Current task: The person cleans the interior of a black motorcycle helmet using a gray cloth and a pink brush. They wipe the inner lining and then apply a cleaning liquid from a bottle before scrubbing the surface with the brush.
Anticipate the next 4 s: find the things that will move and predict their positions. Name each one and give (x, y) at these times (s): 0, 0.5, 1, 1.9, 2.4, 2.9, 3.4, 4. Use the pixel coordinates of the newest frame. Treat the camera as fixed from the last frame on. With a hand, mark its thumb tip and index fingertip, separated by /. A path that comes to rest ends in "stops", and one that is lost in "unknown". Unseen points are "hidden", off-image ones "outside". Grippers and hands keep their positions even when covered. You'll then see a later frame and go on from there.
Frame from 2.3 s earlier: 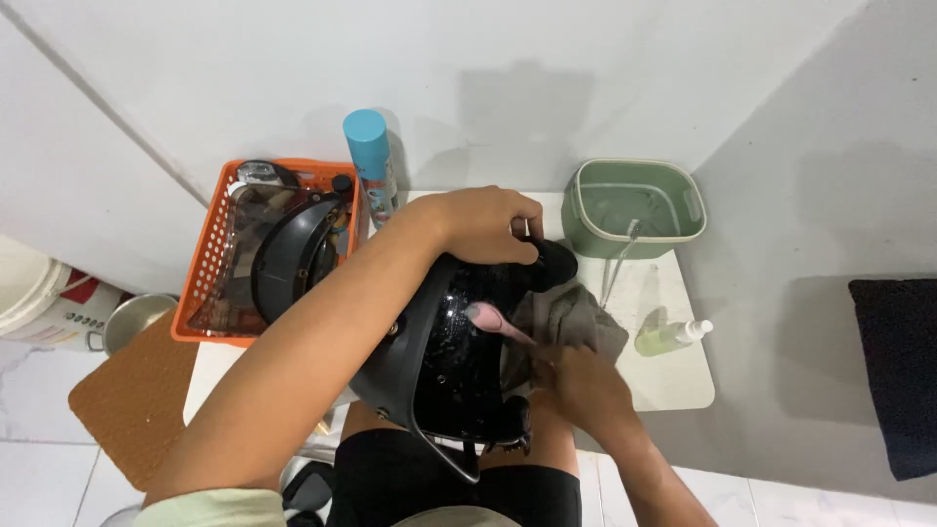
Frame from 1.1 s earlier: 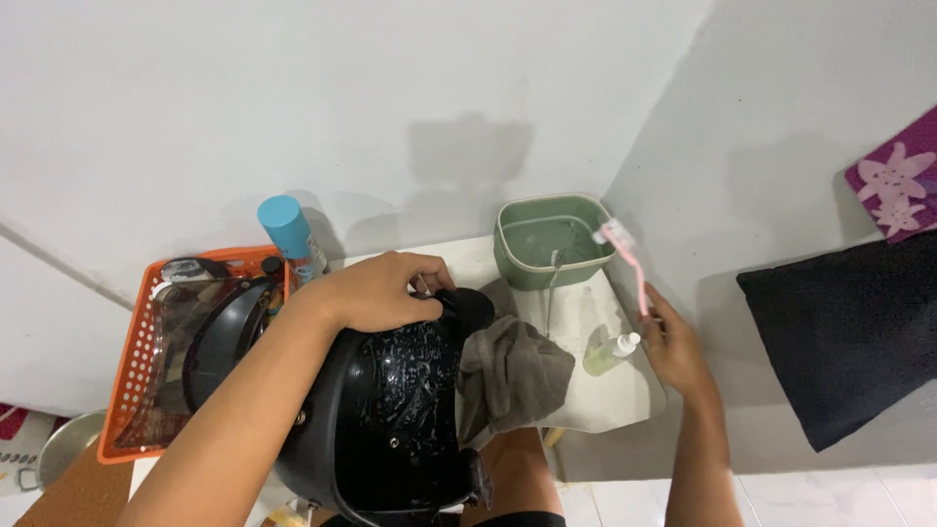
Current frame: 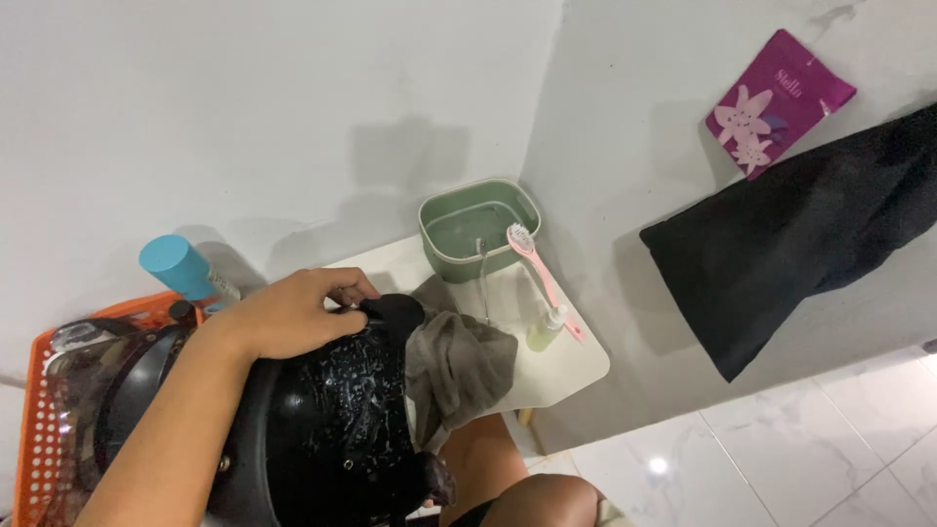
black motorcycle helmet: (319, 427) (309, 443) (310, 444) (308, 459) (294, 462) (296, 465) (287, 470) (306, 460)
gray cloth: (457, 366) (457, 366) (457, 366) (410, 369) (402, 370) (404, 373) (380, 395) (418, 363)
left hand: (362, 319)/(372, 308) (360, 323)/(372, 308) (357, 324)/(372, 313) (366, 322)/(374, 308) (359, 325)/(372, 307) (358, 324)/(376, 308) (358, 336)/(376, 315) (375, 333)/(389, 318)

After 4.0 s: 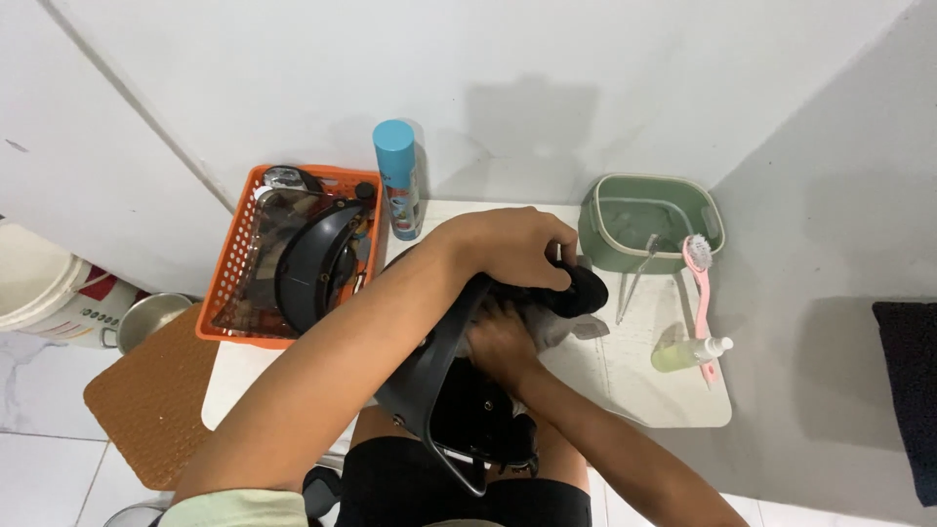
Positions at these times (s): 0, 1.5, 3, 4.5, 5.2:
gray cloth: (542, 325) (522, 346) (538, 350) (512, 355) (517, 341)
left hand: (562, 282)/(569, 274) (567, 274)/(571, 269) (551, 269)/(559, 265) (543, 279)/(552, 268) (539, 273)/(550, 261)
right hand: (466, 339)/(472, 332) (527, 377)/(541, 401) (512, 381)/(522, 382) (480, 392)/(470, 366) (529, 360)/(528, 351)

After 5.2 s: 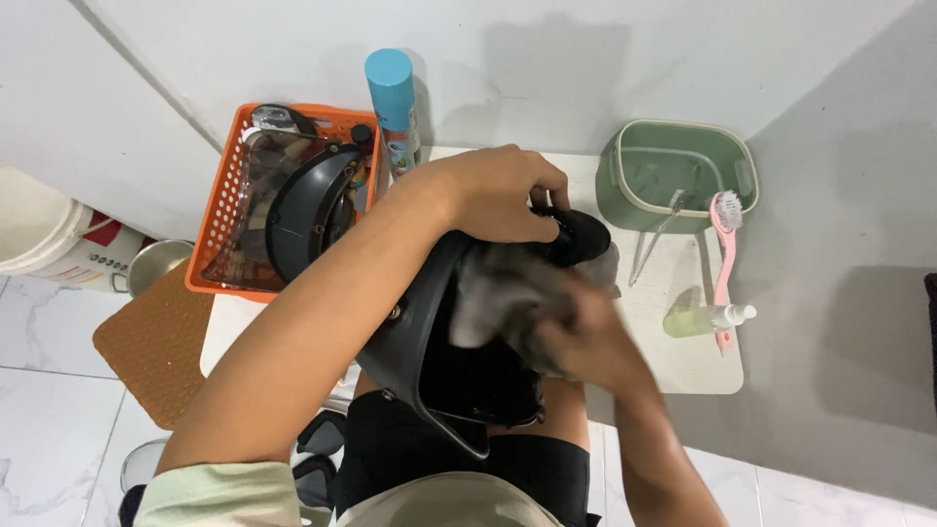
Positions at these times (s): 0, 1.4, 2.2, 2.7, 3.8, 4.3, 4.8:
black motorcycle helmet: (451, 328) (464, 329) (444, 318) (442, 321) (474, 285) stops
gray cloth: (521, 300) (559, 294) (566, 297) (569, 307) (561, 338) stops
left hand: (548, 227)/(561, 214) (555, 231)/(565, 221) (520, 223)/(533, 208) (518, 228)/(529, 210) unknown
right hand: (533, 320)/(532, 312) (504, 323)/(505, 304) (574, 306)/(588, 296) (561, 285)/(626, 248) (568, 230)/(569, 194) (574, 240)/(575, 206) (582, 249)/(582, 212)

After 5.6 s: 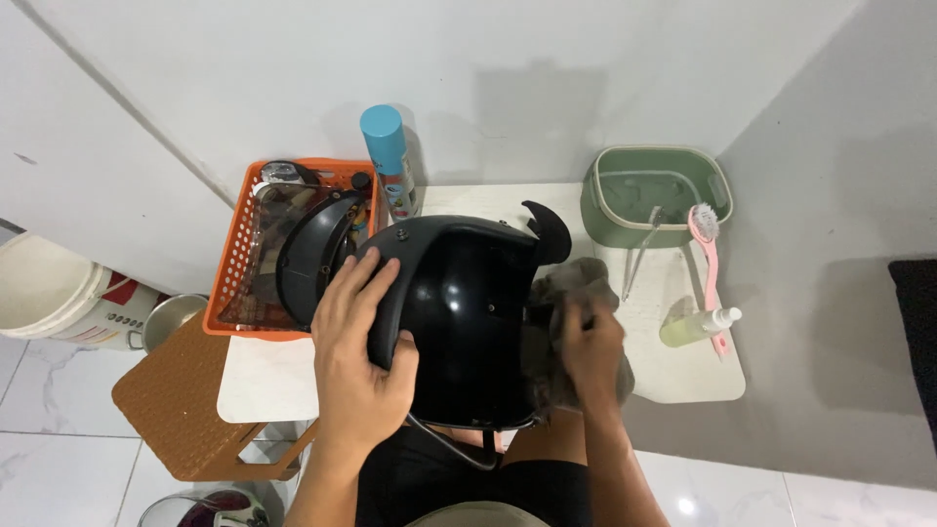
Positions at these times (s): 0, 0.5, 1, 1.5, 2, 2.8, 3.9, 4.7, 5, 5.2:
gray cloth: (574, 331) (567, 321) (582, 321) (582, 328) (565, 341) (581, 328) (566, 318) (558, 329) (562, 335) (540, 330)
left hand: (402, 337)/(396, 266) (404, 348)/(399, 276) (388, 351)/(380, 281) (382, 363)/(369, 293) (382, 357)/(367, 289) (387, 364)/(375, 293) (406, 355)/(387, 288) (415, 341)/(399, 276) (415, 344)/(402, 281) (421, 348)/(409, 283)
right hand: (570, 306)/(568, 302) (502, 341)/(492, 334) (528, 326)/(529, 324) (536, 306)/(538, 318) (571, 308)/(589, 268) (468, 328)/(456, 329) (512, 333)/(502, 289) (531, 361)/(507, 364) (580, 301)/(572, 298) (501, 332)/(480, 306)

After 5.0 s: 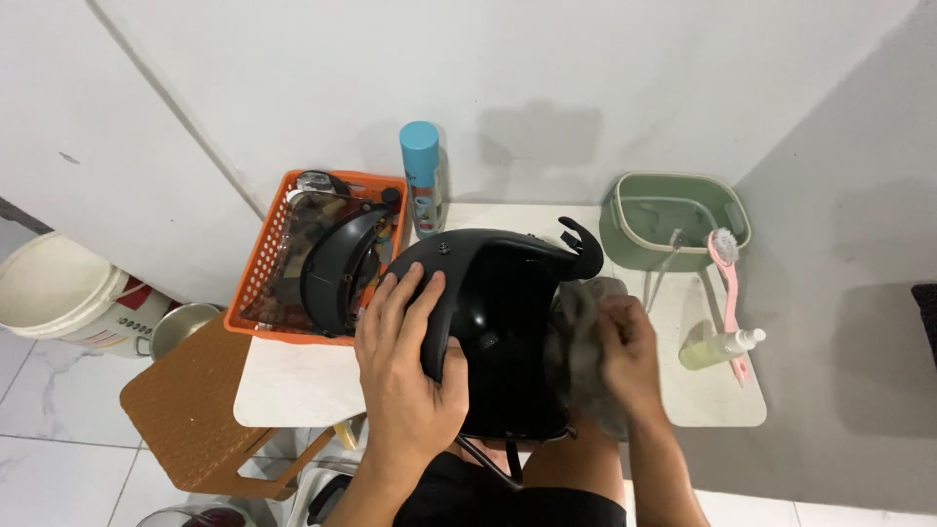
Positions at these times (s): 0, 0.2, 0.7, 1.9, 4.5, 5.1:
black motorcycle helmet: (477, 331) (481, 332) (490, 330) (493, 331) (502, 332) (503, 333)
gray cloth: (586, 348) (564, 342) (582, 331) (582, 333) (594, 334) (598, 337)
left hand: (450, 341)/(442, 278) (457, 345)/(449, 280) (464, 347)/(458, 280) (461, 344)/(456, 279) (484, 350)/(479, 282) (483, 349)/(477, 282)
right hand: (603, 317)/(595, 313) (522, 344)/(503, 318) (474, 340)/(484, 330) (479, 328)/(482, 330) (509, 316)/(525, 300) (519, 312)/(528, 310)

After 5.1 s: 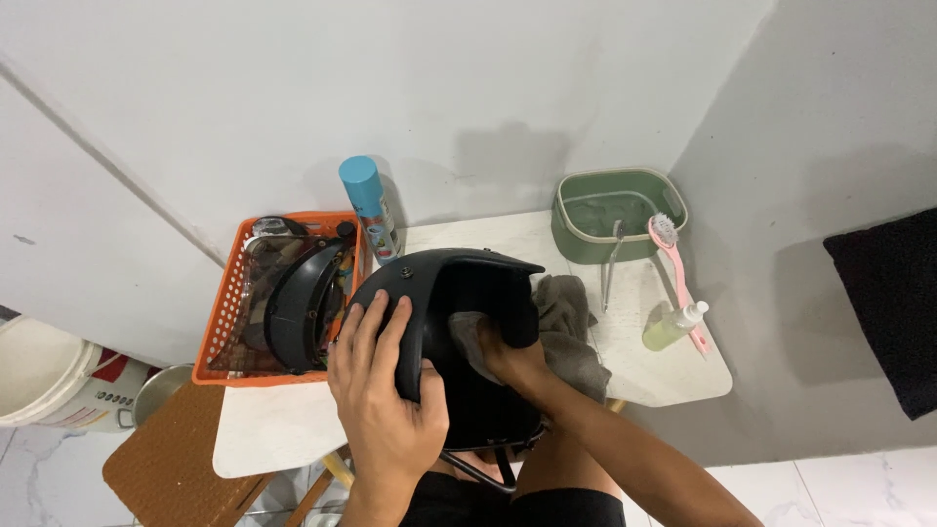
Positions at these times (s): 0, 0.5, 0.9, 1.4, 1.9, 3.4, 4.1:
black motorcycle helmet: (442, 347) (432, 349) (433, 346) (430, 348) (428, 362) (451, 335) (452, 340)
gray cloth: (556, 337) (546, 345) (555, 339) (552, 351) (545, 366) stops
left hand: (426, 365)/(410, 303) (408, 376)/(394, 315) (414, 372)/(397, 312) (403, 371)/(389, 312) (383, 396)/(373, 336) (385, 326)/(386, 263) (389, 337)/(392, 272)
right hand: (480, 324)/(491, 321) (539, 314)/(537, 316) (488, 365)/(481, 340) (534, 357)/(540, 376) (536, 321)/(531, 311) (562, 271)/(538, 250) (565, 283)/(537, 269)

